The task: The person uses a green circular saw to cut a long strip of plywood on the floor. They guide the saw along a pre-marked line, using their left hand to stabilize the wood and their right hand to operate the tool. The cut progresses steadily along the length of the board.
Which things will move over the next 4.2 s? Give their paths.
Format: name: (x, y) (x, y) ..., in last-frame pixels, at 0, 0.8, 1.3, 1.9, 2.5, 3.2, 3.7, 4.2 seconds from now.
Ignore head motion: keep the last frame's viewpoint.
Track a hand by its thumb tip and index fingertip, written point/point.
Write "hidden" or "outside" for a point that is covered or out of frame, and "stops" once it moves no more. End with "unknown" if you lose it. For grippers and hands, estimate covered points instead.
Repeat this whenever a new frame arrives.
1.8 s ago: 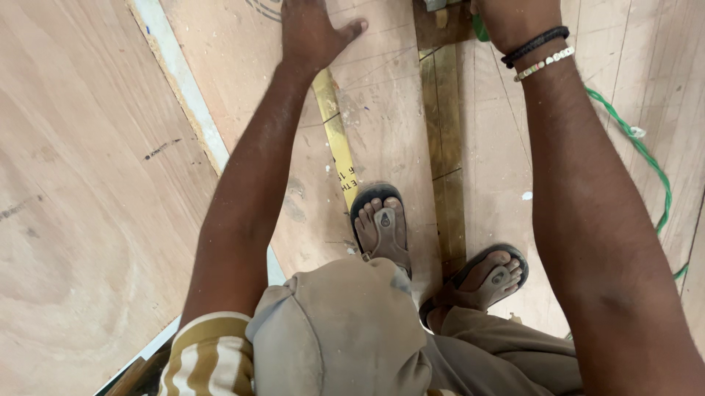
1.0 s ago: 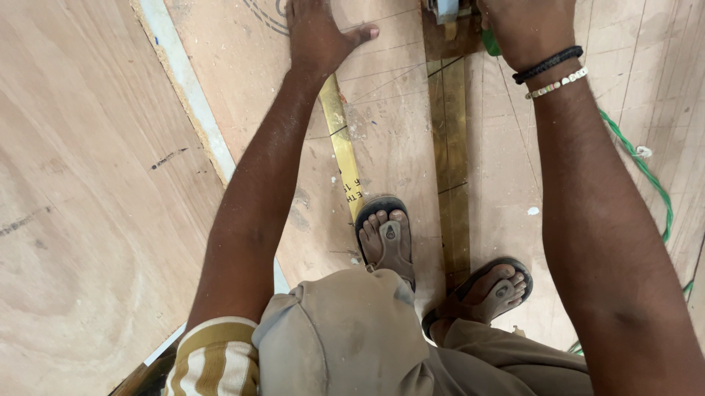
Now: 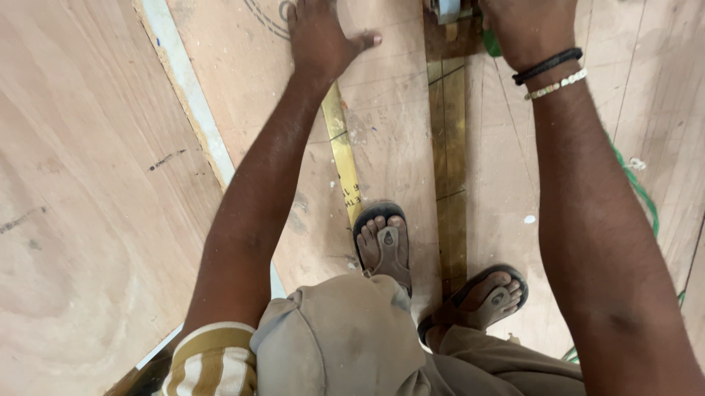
green circular saw: (467, 8) outside outside outside outside outside outside outside
left hand: (378, 40)/outside (506, 294)/(546, 262) (522, 238)/(553, 215) (493, 76)/(528, 48) outside outside outside outside
right hand: (489, 0)/(487, 13) outside outside outside outside outside outside outside

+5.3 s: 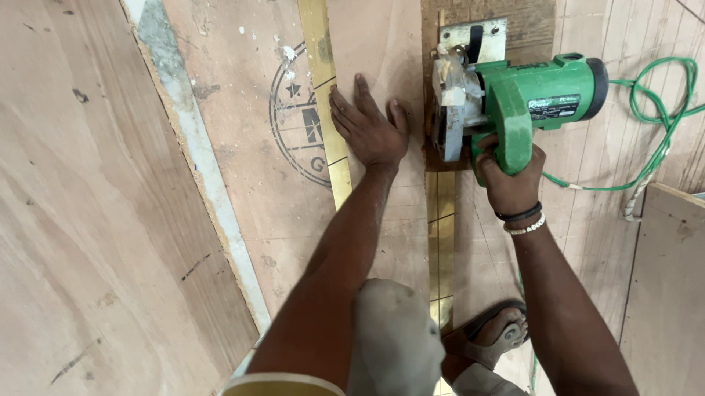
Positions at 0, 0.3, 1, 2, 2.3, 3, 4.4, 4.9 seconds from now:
green circular saw: (509, 97) (513, 95) (509, 87) (509, 79) (510, 77) (511, 70) (510, 51) (511, 46)
right hand: (486, 155)/(481, 147) (486, 154)/(483, 146) (486, 146)/(481, 138) (486, 134)/(482, 127) (487, 130)/(482, 123) (488, 123)/(484, 115) (493, 109)/(487, 103) (492, 103)/(486, 100)

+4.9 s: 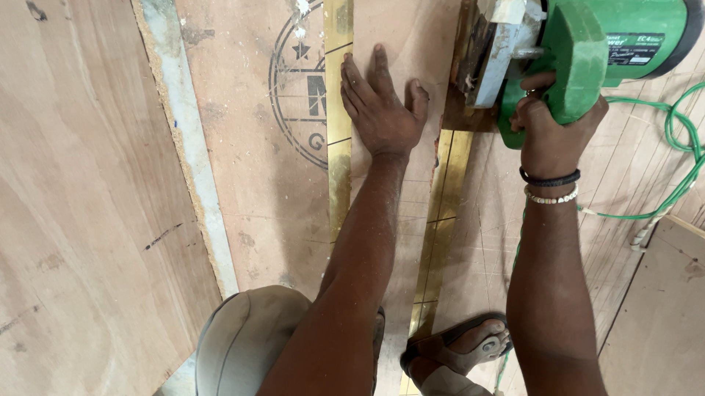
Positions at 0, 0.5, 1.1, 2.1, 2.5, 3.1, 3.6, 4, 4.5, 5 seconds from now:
green circular saw: (571, 36) (573, 31) (577, 25) (580, 12) (578, 35) (582, 28) outside outside outside outside
right hand: (532, 102)/(526, 96) (535, 96)/(527, 90) (538, 90)/(529, 82) (542, 76)/(537, 65) (544, 66)/(541, 57) (545, 50)/(539, 45) (543, 52)/(537, 42) (547, 44)/(544, 32) (545, 43)/(547, 24) (543, 45)/(546, 22)

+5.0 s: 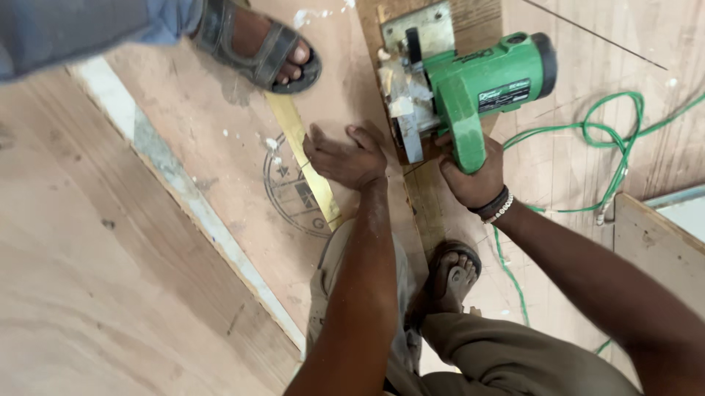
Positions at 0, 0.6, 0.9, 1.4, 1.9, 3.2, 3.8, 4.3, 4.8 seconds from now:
green circular saw: (458, 84) (457, 82) (456, 79) (454, 72) (453, 64) (450, 50) (450, 45) (449, 39) (448, 33)
right hand: (446, 160)/(442, 143) (443, 151)/(441, 141) (442, 148)/(439, 137) (441, 144)/(439, 133) (441, 138)/(437, 126) (441, 125)/(434, 114) (439, 120)/(435, 109) (440, 115)/(433, 104) (438, 110)/(433, 100)

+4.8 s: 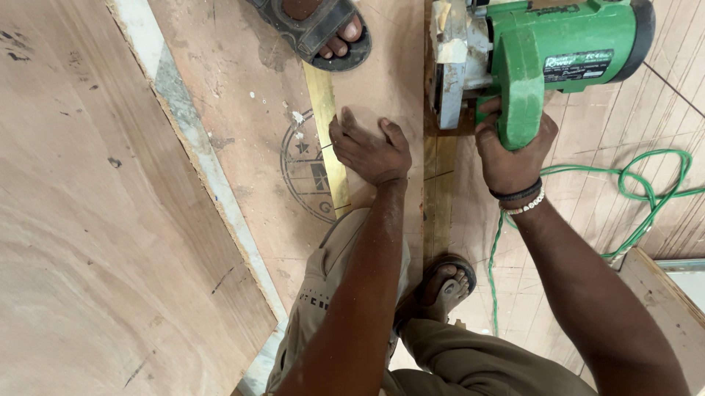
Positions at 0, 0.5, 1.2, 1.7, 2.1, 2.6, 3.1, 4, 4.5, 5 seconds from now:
green circular saw: (522, 46) (525, 39) (525, 30) (526, 21) (528, 15) (531, 7) outside outside outside outside
right hand: (487, 126)/(484, 114) (489, 119)/(485, 105) (492, 110)/(486, 95) (492, 103)/(486, 88) (493, 96)/(486, 83) (495, 86)/(487, 78) (495, 76)/(488, 68) (501, 63)/(489, 53) (500, 52)/(491, 44) (502, 46)/(492, 36)

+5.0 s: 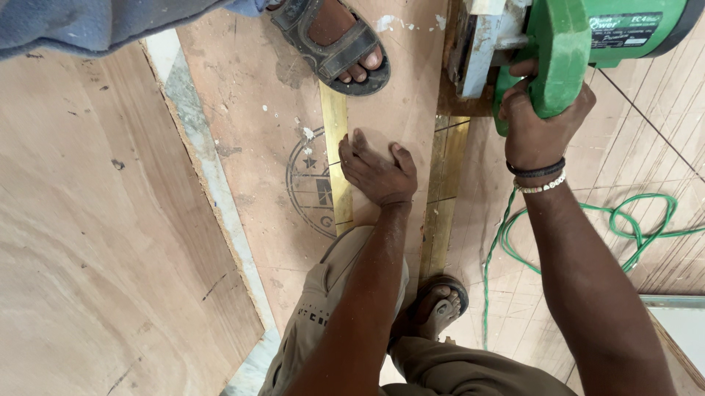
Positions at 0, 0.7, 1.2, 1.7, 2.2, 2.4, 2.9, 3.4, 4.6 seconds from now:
green circular saw: (560, 24) (562, 12) (570, 9) (571, 8) (569, 11) outside outside outside outside
left hand: (393, 144)/(354, 131) (394, 144)/(354, 131) (395, 144)/(354, 132) (395, 145)/(354, 134) (395, 145)/(354, 132) (400, 147)/(356, 123) outside outside outside
right hand: (520, 93)/(511, 83) (521, 79)/(513, 70) (525, 66)/(517, 55) (526, 54)/(517, 44) (527, 48)/(521, 31) (530, 44)/(523, 29) (532, 36)/(529, 16) (526, 42)/(534, 20) (527, 25)/outside

